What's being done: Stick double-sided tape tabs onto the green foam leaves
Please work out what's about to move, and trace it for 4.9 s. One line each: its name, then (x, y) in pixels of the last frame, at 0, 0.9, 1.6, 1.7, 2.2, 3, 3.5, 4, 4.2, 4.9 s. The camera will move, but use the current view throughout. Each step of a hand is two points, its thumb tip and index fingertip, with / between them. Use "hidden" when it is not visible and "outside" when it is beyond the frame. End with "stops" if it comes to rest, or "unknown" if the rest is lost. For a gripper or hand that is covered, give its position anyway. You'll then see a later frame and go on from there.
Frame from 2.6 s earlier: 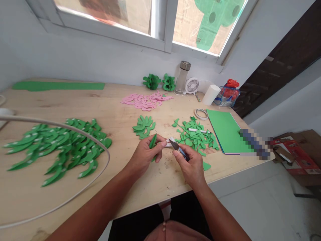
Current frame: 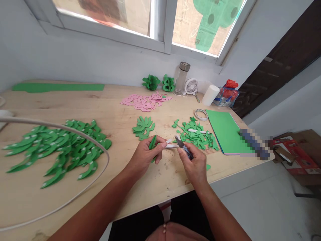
blue-handled thread snips: (184, 147) (189, 148) (185, 142) (187, 145) (188, 148) (217, 132) (180, 140) (168, 139) (166, 139) (165, 141)
roll of white double-sided tape: (169, 145) (168, 154) (177, 154) (177, 154) (178, 147) (202, 134) stops
green foam leaf cutout: (152, 143) (159, 150) (161, 153) (161, 152) (160, 149) (156, 145) (149, 140) (137, 133) (140, 134) (144, 137)
left hand: (168, 143)/(166, 148) (172, 151)/(177, 146) (175, 153)/(179, 141) (175, 153)/(179, 141) (171, 149)/(173, 139) (169, 146)/(170, 139) (163, 141)/(163, 139) (153, 132)/(151, 130) (155, 132)/(153, 131) (156, 136)/(155, 137)
right hand: (178, 150)/(178, 146) (188, 142)/(184, 139) (180, 147)/(181, 142) (177, 149)/(181, 143) (178, 153)/(182, 145) (211, 133)/(215, 130) (176, 143)/(178, 137) (165, 142)/(167, 137) (165, 143)/(166, 139) (163, 145)/(165, 141)

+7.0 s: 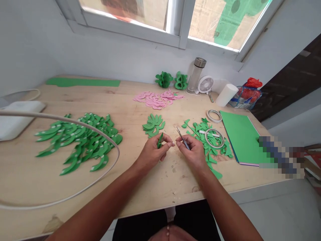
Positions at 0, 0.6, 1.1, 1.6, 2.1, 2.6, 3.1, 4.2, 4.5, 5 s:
green foam leaf cutout: (160, 141) (162, 142) (166, 144) (168, 147) (169, 148) (172, 144) stops
left hand: (174, 143)/(171, 145) (175, 145)/(173, 144) (174, 145)/(175, 138) (174, 147)/(176, 135) (176, 150)/(178, 136) (178, 149)/(179, 139) (174, 145)/(179, 144) (177, 146)/(175, 147) stops
right hand: (177, 143)/(177, 143) (176, 146)/(177, 148) (176, 143)/(178, 146) (172, 147)/(173, 149) (173, 147)/(173, 148) (176, 146)/(176, 148) stops

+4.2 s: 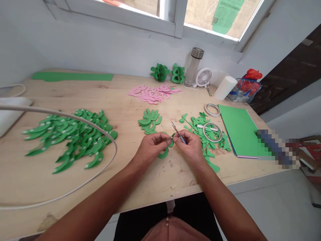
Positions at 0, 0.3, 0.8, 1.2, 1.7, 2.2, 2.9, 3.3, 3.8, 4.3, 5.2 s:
blue-handled thread snips: (179, 135) (179, 135) (178, 135) (177, 135) (176, 136) (180, 134) (183, 132) (187, 128) (186, 128) (187, 128) (183, 130)
green foam leaf cutout: (171, 138) (170, 138) (168, 139) (168, 139) (167, 139) (165, 138) (171, 137) (170, 138) (169, 137) (173, 138) (159, 124)
left hand: (174, 141)/(172, 142) (173, 141)/(171, 141) (173, 142)/(172, 142) (174, 141)/(172, 142) (172, 141)/(170, 144) (169, 139)/(167, 142) (174, 140)/(172, 138) (171, 142)/(172, 138) (167, 141)/(170, 137) (175, 144)/(174, 139) (166, 134)/(162, 132)
right hand: (173, 139)/(174, 141) (173, 139)/(174, 140) (173, 140)/(174, 141) (174, 140)/(174, 141) (173, 140)/(173, 142) (175, 136)/(173, 140) (175, 136)/(178, 139) (180, 132)/(181, 133) (177, 133)/(179, 133) (178, 133)/(181, 134) (178, 133)/(178, 134)

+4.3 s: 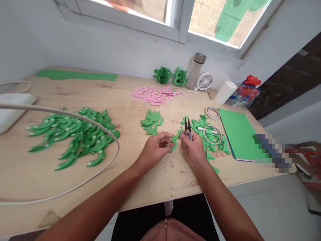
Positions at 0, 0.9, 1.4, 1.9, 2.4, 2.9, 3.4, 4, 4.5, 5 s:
blue-handled thread snips: (189, 130) (185, 132) (177, 137) (173, 139) (177, 139) (175, 143) (177, 140) (173, 141) stops
green foam leaf cutout: (175, 139) (162, 125) (158, 120) (160, 118) (165, 123) (174, 128) (174, 128) (170, 128) stops
left hand: (176, 145)/(176, 140) (169, 134)/(165, 133) (166, 130)/(161, 127) (162, 128)/(158, 125) (167, 133)/(162, 130) (173, 140)/(170, 138) (166, 137)/(165, 127) (163, 135)/(166, 133) (162, 137)/(165, 136) (162, 135)/(163, 137)
right hand: (180, 134)/(183, 136) (180, 135)/(179, 135) (172, 141)/(174, 139) (170, 144)/(173, 140) (175, 142)/(174, 140) (175, 142)/(172, 141) (179, 140)/(176, 141) (177, 140)/(176, 143) stops

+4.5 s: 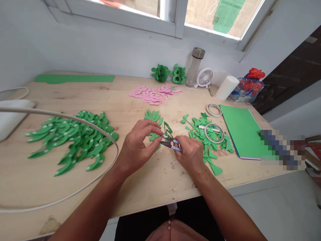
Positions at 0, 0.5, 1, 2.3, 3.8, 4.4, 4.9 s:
blue-handled thread snips: (172, 143) (172, 143) (171, 142) (183, 135) (182, 138) (184, 135) (183, 134)
green foam leaf cutout: (168, 129) (168, 129) (169, 128) (175, 130) (174, 131) (171, 132) (170, 134)
left hand: (160, 138)/(163, 137) (160, 136)/(162, 138) (159, 132)/(158, 135) (173, 145)/(172, 148) (172, 140)/(172, 144) (167, 136)/(169, 136) (168, 139)/(167, 136)

